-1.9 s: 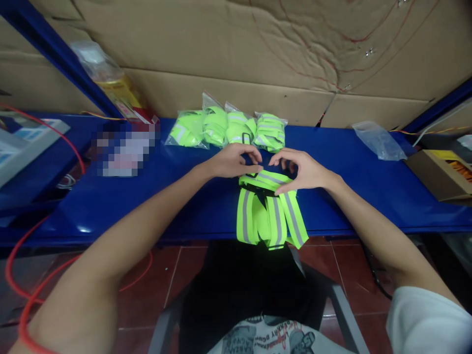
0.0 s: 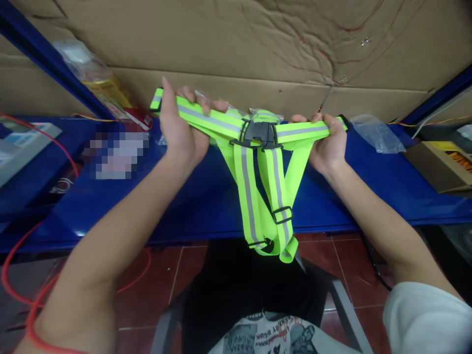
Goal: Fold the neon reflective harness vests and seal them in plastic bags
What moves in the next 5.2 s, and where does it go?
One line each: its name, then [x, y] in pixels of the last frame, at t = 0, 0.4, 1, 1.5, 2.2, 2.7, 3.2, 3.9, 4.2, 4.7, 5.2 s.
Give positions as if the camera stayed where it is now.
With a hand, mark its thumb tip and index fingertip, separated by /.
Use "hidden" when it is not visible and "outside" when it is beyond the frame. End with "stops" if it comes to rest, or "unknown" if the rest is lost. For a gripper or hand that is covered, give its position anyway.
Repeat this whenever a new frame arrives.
neon reflective harness vest: [264, 162] [270, 186] [271, 191] [266, 190] [269, 191] [271, 192] [272, 192] [272, 198] [274, 198] [279, 202] [277, 202]
left hand: [159, 55]/[189, 106] [263, 162]/[252, 145] [262, 174]/[269, 148] [262, 172]/[271, 148] [255, 164]/[258, 153] [253, 167]/[259, 161] [256, 163]/[261, 153] [252, 164]/[256, 166] [254, 168]/[258, 174] [258, 174]/[265, 159] [256, 166]/[261, 169]
right hand: [335, 101]/[316, 127] [318, 113]/[313, 138] [263, 177]/[275, 157] [276, 173]/[283, 157] [277, 172]/[271, 150] [277, 166]/[290, 166] [276, 171]/[276, 159] [275, 171]/[280, 165] [278, 178]/[279, 154] [276, 174]/[281, 155] [276, 173]/[283, 157]

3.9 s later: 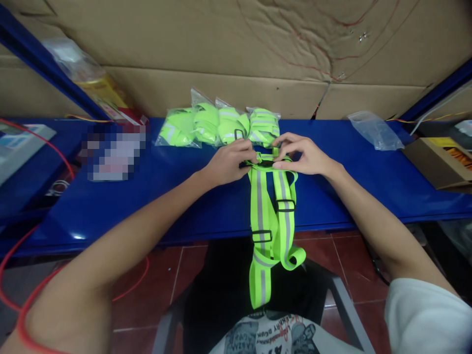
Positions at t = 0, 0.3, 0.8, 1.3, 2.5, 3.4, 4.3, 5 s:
neon reflective harness vest: [271, 197] [273, 197] [278, 201] [275, 201] [264, 197] [265, 186] [260, 177] [269, 169]
left hand: [250, 163]/[254, 165] [252, 167]/[256, 173] [256, 173]/[263, 158] [254, 165]/[259, 168] [243, 162]/[251, 162] [259, 170]/[262, 163] [255, 172]/[264, 157] [254, 169]/[250, 167]
right hand: [273, 170]/[278, 163] [277, 177]/[277, 152] [275, 173]/[279, 153] [275, 172]/[281, 155] [278, 170]/[273, 155] [277, 169]/[275, 154] [275, 170]/[271, 153] [285, 175]/[276, 159]

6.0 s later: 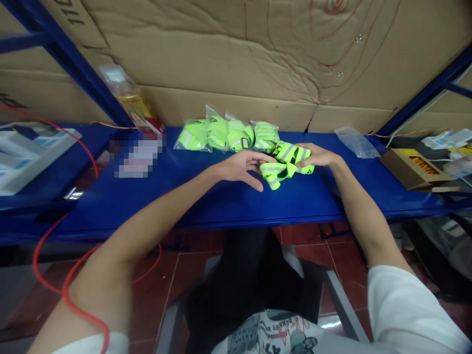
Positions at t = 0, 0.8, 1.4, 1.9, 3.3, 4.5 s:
neon reflective harness vest: [286, 162] [284, 145] [282, 148] [273, 175] [248, 162] [246, 159]
left hand: [263, 190]/[277, 164] [256, 161]/[266, 160] [273, 198]/[277, 185] [264, 150]/[260, 175] [243, 163]/[234, 155] [240, 163]/[231, 154]
right hand: [295, 167]/[289, 155] [287, 153]/[292, 142] [283, 158]/[284, 141] [283, 182]/[272, 167] [257, 163]/[274, 164] [258, 192]/[268, 185]

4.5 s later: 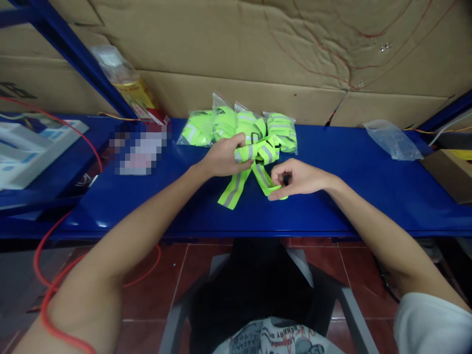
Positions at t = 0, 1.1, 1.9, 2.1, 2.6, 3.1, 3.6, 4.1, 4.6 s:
neon reflective harness vest: [257, 159] [255, 159] [264, 165] [264, 164] [262, 168] [260, 171] [265, 163] [266, 164] [265, 168]
left hand: [250, 162]/[240, 152] [250, 162]/[239, 152] [260, 169]/[256, 154] [259, 170]/[252, 146] [263, 154]/[251, 144] [260, 159]/[259, 151] [259, 171]/[258, 154] [254, 170]/[247, 165] [255, 176]/[255, 160]
right hand: [270, 201]/[281, 192] [270, 201]/[292, 186] [271, 173]/[269, 155] [274, 170]/[271, 157] [275, 173]/[258, 156] [265, 173]/[271, 156] [272, 176]/[274, 152] [269, 178]/[270, 154] [269, 182]/[264, 152]

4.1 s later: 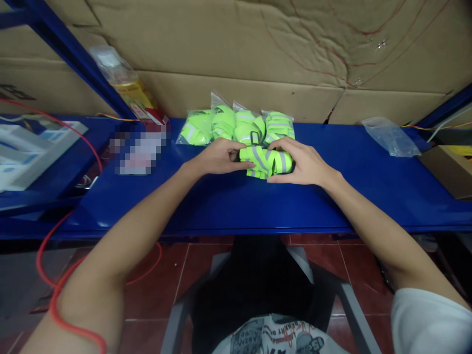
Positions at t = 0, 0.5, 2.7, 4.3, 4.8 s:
neon reflective harness vest: [265, 162] [263, 166] [245, 158] [255, 172] [261, 176]
clear plastic bag: [392, 137] [392, 137] [392, 138] [266, 120] [260, 120]
left hand: [253, 169]/[246, 163] [254, 174]/[253, 158] [229, 123]/[248, 140] [247, 139]/[253, 152] [255, 144]/[256, 159]
right hand: [267, 176]/[268, 152] [267, 180]/[262, 151] [351, 137]/[354, 134] [276, 148]/[275, 131] [274, 138]/[273, 138]

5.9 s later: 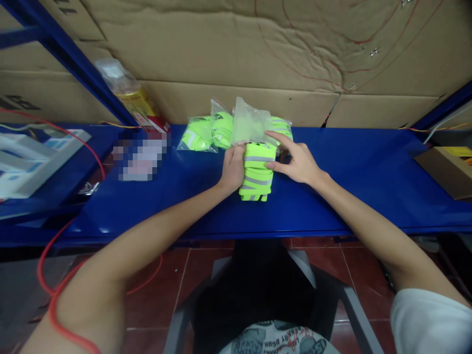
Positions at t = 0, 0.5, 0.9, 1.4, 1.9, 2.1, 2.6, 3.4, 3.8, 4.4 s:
neon reflective harness vest: [258, 170] [261, 165] [265, 163] [263, 158] [263, 158] [263, 158] [263, 156] [262, 157] [259, 157] [256, 151]
clear plastic bag: [252, 123] [259, 106] [255, 103] [268, 98] [265, 102] [265, 99] [271, 106] [267, 122] stops
left hand: [245, 142]/[252, 154] [250, 142]/[260, 144] [271, 159]/[267, 148] [266, 155]/[260, 141] [267, 156]/[265, 146] [268, 158]/[266, 150] [267, 158]/[264, 146] [267, 155]/[263, 146] [264, 152]/[250, 136] [255, 141]/[248, 127]
right hand: [262, 167]/[263, 135] [267, 155]/[264, 136] [272, 149]/[268, 134] [266, 170]/[270, 131] [265, 170]/[266, 132] [266, 173]/[266, 132] [267, 173]/[270, 128] [276, 161]/[271, 134] [267, 170]/[263, 136] [263, 183]/[260, 138]

